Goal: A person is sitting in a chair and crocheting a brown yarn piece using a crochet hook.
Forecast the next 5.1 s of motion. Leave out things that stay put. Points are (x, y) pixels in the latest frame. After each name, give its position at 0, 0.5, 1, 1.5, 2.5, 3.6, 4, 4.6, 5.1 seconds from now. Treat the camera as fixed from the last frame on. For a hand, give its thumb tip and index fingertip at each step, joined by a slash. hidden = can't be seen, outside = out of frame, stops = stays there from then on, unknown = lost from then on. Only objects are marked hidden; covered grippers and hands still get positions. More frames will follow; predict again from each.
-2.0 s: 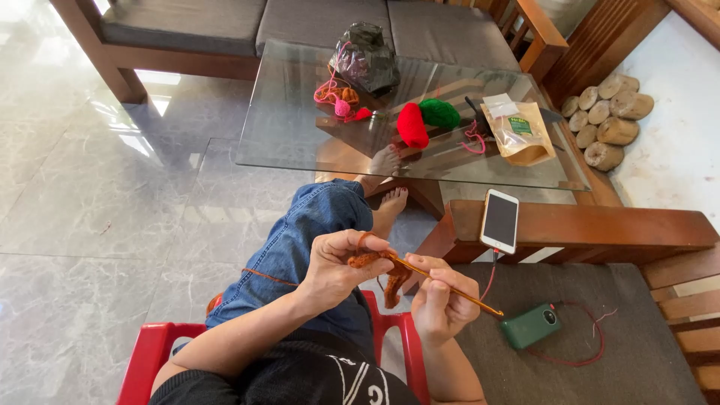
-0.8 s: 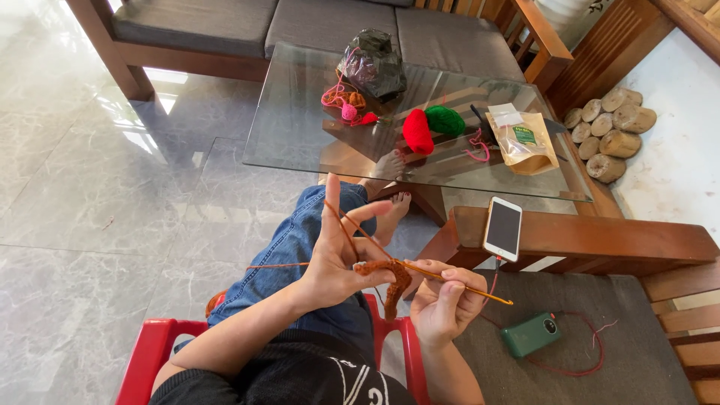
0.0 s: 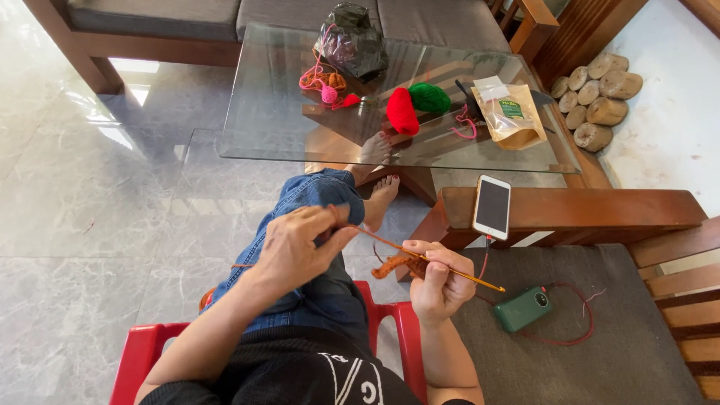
orange crochet hook: (450, 269) (435, 283) (441, 280) (442, 292) (407, 278) (442, 281) (394, 272) (435, 279) (410, 246)
brown crocheted yarn piece: (403, 264) (392, 270) (400, 263) (399, 264) (385, 262) (376, 274) (375, 255) (370, 265) (386, 267)
left hand: (355, 230)/(333, 238) (362, 235)/(341, 235) (396, 277)/(367, 198) (388, 257)/(361, 188) (391, 269)/(381, 208) (378, 268)/(379, 224) (388, 257)/(376, 206) (375, 252)/(375, 224) (385, 257)/(373, 216)
right hand: (441, 261)/(430, 257) (422, 275)/(415, 269) (440, 282)/(431, 270) (446, 293)/(439, 277) (397, 269)/(400, 267) (446, 280)/(434, 280) (385, 270)/(389, 261) (443, 277)/(433, 280) (419, 244)/(407, 247)

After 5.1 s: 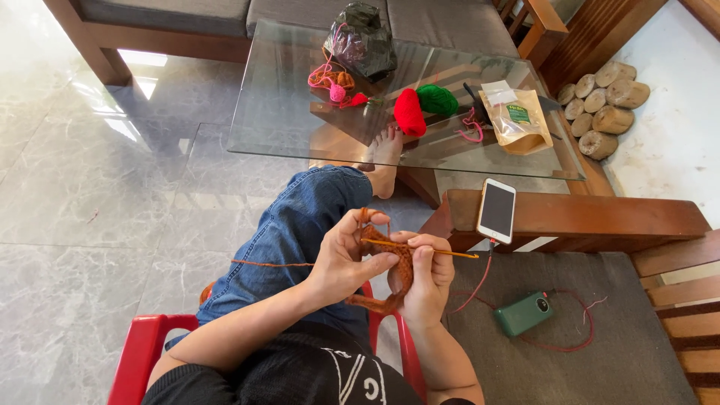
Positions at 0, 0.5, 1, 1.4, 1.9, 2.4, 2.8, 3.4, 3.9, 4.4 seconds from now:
orange crochet hook: (421, 247) (449, 263) (437, 260) (432, 267) (433, 270) (448, 281) (428, 294) (414, 276) (445, 282) (450, 294)
brown crocheted yarn piece: (396, 268) (422, 302) (415, 296) (410, 296) (407, 286) (413, 281) (392, 265) (389, 252) (396, 258) (389, 261)
left hand: (396, 258)/(384, 216) (371, 266)/(346, 289) (377, 288)/(374, 276) (372, 308)/(384, 189) (385, 313)/(411, 240) (412, 287)/(413, 236) (407, 273)/(405, 230) (409, 264)/(400, 222) (400, 260)/(396, 222) (397, 262)/(398, 235)
right hand: (430, 246)/(417, 249) (459, 254)/(445, 261) (449, 251)/(434, 259) (444, 261)/(429, 267) (441, 268)/(427, 268) (462, 289)/(446, 280) (415, 278)/(424, 282) (403, 275)/(405, 275) (448, 295)/(446, 279) (451, 304)/(448, 291)

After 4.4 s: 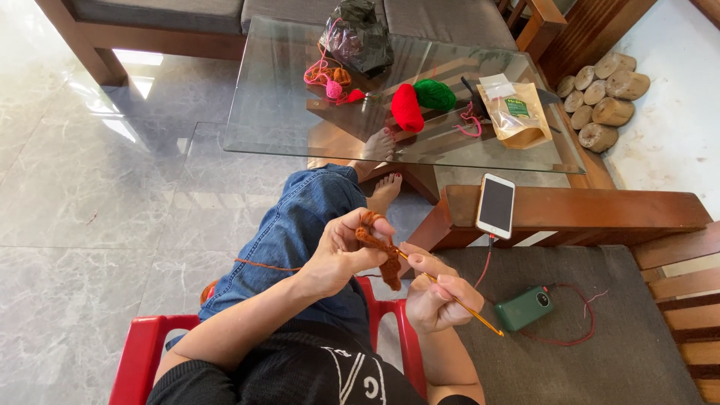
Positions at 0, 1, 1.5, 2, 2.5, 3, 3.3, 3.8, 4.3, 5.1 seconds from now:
orange crochet hook: (448, 290) (446, 315) (439, 316) (426, 304) (432, 288) (452, 279) (451, 294) (447, 307) (453, 301) (451, 254)
brown crocheted yarn piece: (386, 258) (397, 275) (388, 272) (391, 270) (399, 272) (398, 272) (400, 268) (390, 272) (398, 270) (396, 268)
left hand: (394, 259)/(395, 231) (397, 267)/(391, 246) (391, 261)/(381, 245) (395, 264)/(365, 243) (401, 264)/(361, 255) (401, 264)/(370, 238) (399, 259)/(375, 232) (392, 255)/(382, 223) (397, 257)/(376, 238) (403, 280)/(387, 246)
right hand: (449, 300)/(446, 287) (446, 320)/(447, 310) (442, 320)/(440, 312) (415, 303)/(424, 296) (423, 292)/(425, 283) (462, 290)/(459, 283) (452, 303)/(455, 293) (445, 307)/(446, 300) (453, 305)/(456, 298) (468, 256)/(457, 254)

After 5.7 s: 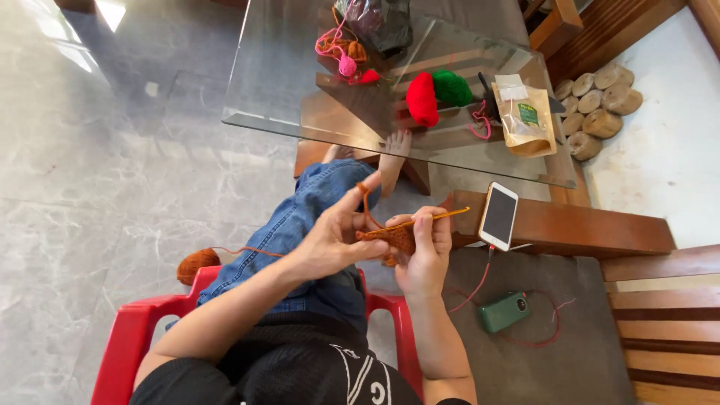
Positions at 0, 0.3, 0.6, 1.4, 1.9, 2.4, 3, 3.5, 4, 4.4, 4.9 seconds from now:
orange crochet hook: (419, 222) (405, 189) (389, 182) (370, 147) (369, 146) (339, 153) (361, 129) (359, 131) (340, 146) (338, 158) (359, 138)
brown crocheted yarn piece: (394, 240) (391, 212) (376, 206) (341, 160) (335, 154) (328, 141) (331, 146) (327, 144) (321, 138) (326, 143) (326, 146)
left hand: (387, 251)/(379, 176) (320, 220)/(307, 230) (281, 182)/(307, 133) (340, 164)/(303, 118) (341, 162)/(310, 108) (328, 151)/(305, 123) (322, 150)/(306, 116) (320, 150)/(309, 121) (323, 154)/(310, 130) (332, 153)/(320, 130) (323, 151)/(315, 126)
right hand: (428, 214)/(420, 219) (410, 179)/(409, 188) (393, 171)/(394, 179) (369, 143)/(368, 146) (348, 147)/(352, 150) (327, 142)/(330, 138) (355, 127)/(355, 132) (343, 131)/(347, 135) (320, 135)/(323, 134) (324, 150)/(328, 147) (341, 132)/(345, 140)

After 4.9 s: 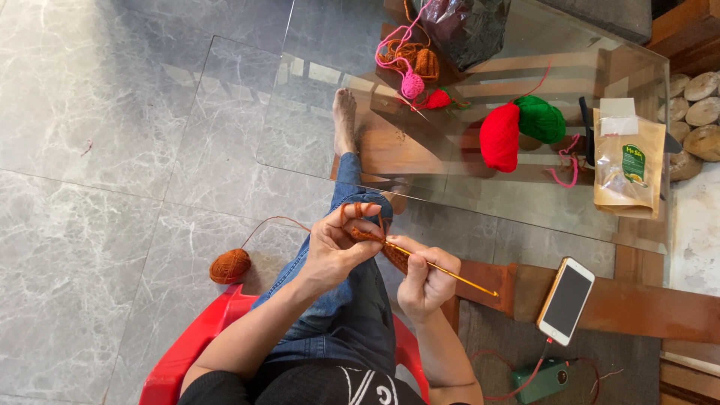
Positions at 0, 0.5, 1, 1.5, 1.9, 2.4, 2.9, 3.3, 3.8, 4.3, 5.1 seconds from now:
orange crochet hook: (440, 269) (444, 247) (442, 267) (445, 270) (415, 280) (429, 290) (413, 292) (413, 281) (440, 295) (455, 275) (434, 278)
brown crocheted yarn piece: (389, 250) (395, 253) (392, 251) (394, 253) (387, 243) (409, 250) (402, 251) (402, 256) (399, 259) (404, 265) (400, 262)
left hand: (381, 242)/(376, 202) (386, 247)/(375, 223) (386, 243)/(374, 226) (382, 244)/(373, 240) (392, 249)/(378, 231) (359, 244)/(347, 255) (392, 268)/(382, 198) (395, 261)/(388, 200) (385, 254)/(382, 203) (385, 249)/(387, 221) (405, 264)/(398, 221)
right hand: (417, 255)/(419, 259) (431, 241)/(432, 246) (421, 252)/(422, 257) (423, 260)/(424, 264) (392, 258)/(399, 258) (413, 269)/(420, 269) (393, 269)/(399, 269) (397, 265)/(404, 266) (420, 280)/(420, 278) (441, 267)/(438, 270) (414, 265)/(420, 264)

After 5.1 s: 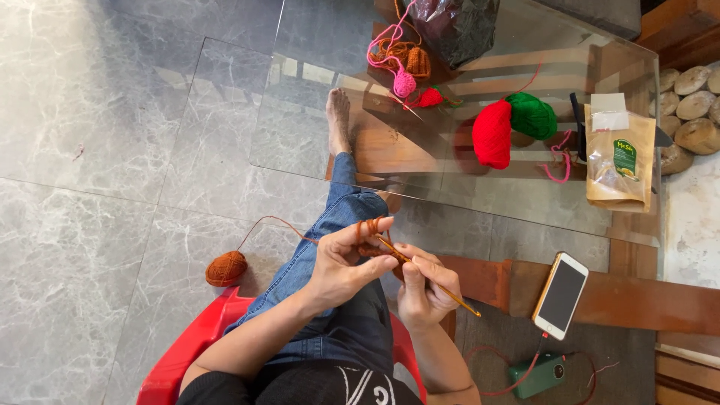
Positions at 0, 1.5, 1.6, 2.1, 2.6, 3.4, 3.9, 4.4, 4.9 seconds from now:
orange crochet hook: (429, 276) (449, 252) (443, 245) (440, 242) (430, 242) (427, 289) (451, 246) (457, 261) (453, 272)
brown crocheted yarn piece: (394, 260) (381, 259) (389, 252) (403, 258) (402, 264) (413, 253) (403, 259) stops
left hand: (399, 262)/(392, 220) (387, 259)/(386, 238) (389, 249)/(378, 233) (361, 245)/(363, 232) (391, 295)/(370, 179) (399, 261)/(388, 205) (389, 259)/(374, 197) (388, 261)/(383, 209) (387, 259)/(382, 203)
right hand: (408, 263)/(414, 262) (438, 252)/(435, 249) (429, 242)/(429, 246) (427, 240)/(427, 244) (419, 242)/(419, 246) (409, 273)/(414, 269) (447, 243)/(440, 246) (444, 258)/(440, 260) (428, 263)/(427, 265)

